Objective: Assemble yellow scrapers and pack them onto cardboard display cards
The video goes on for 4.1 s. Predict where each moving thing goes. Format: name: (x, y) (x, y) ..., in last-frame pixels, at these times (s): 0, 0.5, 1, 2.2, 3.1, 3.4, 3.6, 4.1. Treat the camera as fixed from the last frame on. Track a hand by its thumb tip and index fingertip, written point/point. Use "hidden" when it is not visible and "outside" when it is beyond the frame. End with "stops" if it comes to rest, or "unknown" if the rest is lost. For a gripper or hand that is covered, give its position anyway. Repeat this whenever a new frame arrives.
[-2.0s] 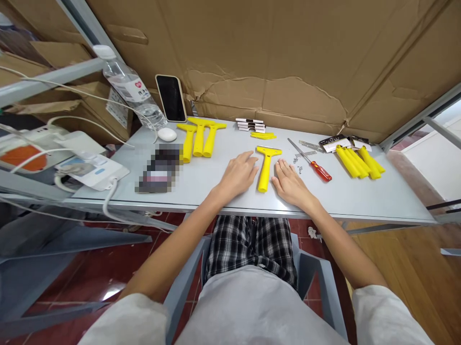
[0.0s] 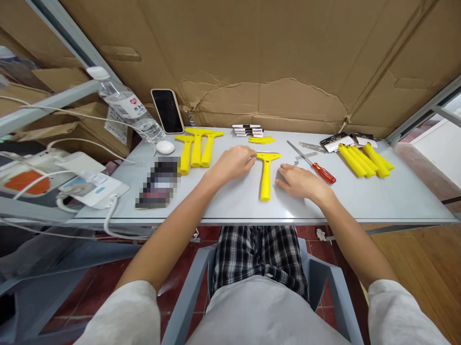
yellow scraper: (266, 175) (266, 175) (266, 173) (275, 176) (273, 170) stops
folded black-and-white display card: hidden (249, 127) (249, 125) (253, 187) (237, 178) (219, 176) (225, 183) (225, 186)
left hand: (253, 158)/(257, 159) (238, 124)/(237, 123) (242, 127)/(237, 116) (240, 199)/(238, 201) (231, 191)/(217, 181) (225, 192)/(201, 177) (223, 200)/(212, 191) (223, 173)/(215, 169)
right hand: (277, 179)/(281, 178) (276, 154)/(278, 155) (280, 154)/(276, 152) (270, 164)/(265, 164) (275, 157)/(271, 157) stops

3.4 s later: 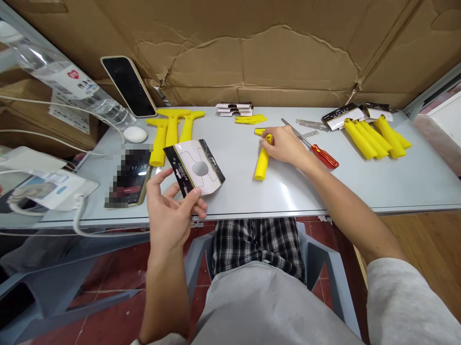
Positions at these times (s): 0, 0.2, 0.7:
folded black-and-white display card: (196, 168) (206, 175) (208, 178)
left hand: (203, 187)/(174, 170) (204, 195)/(191, 185) (202, 163)/(195, 159)

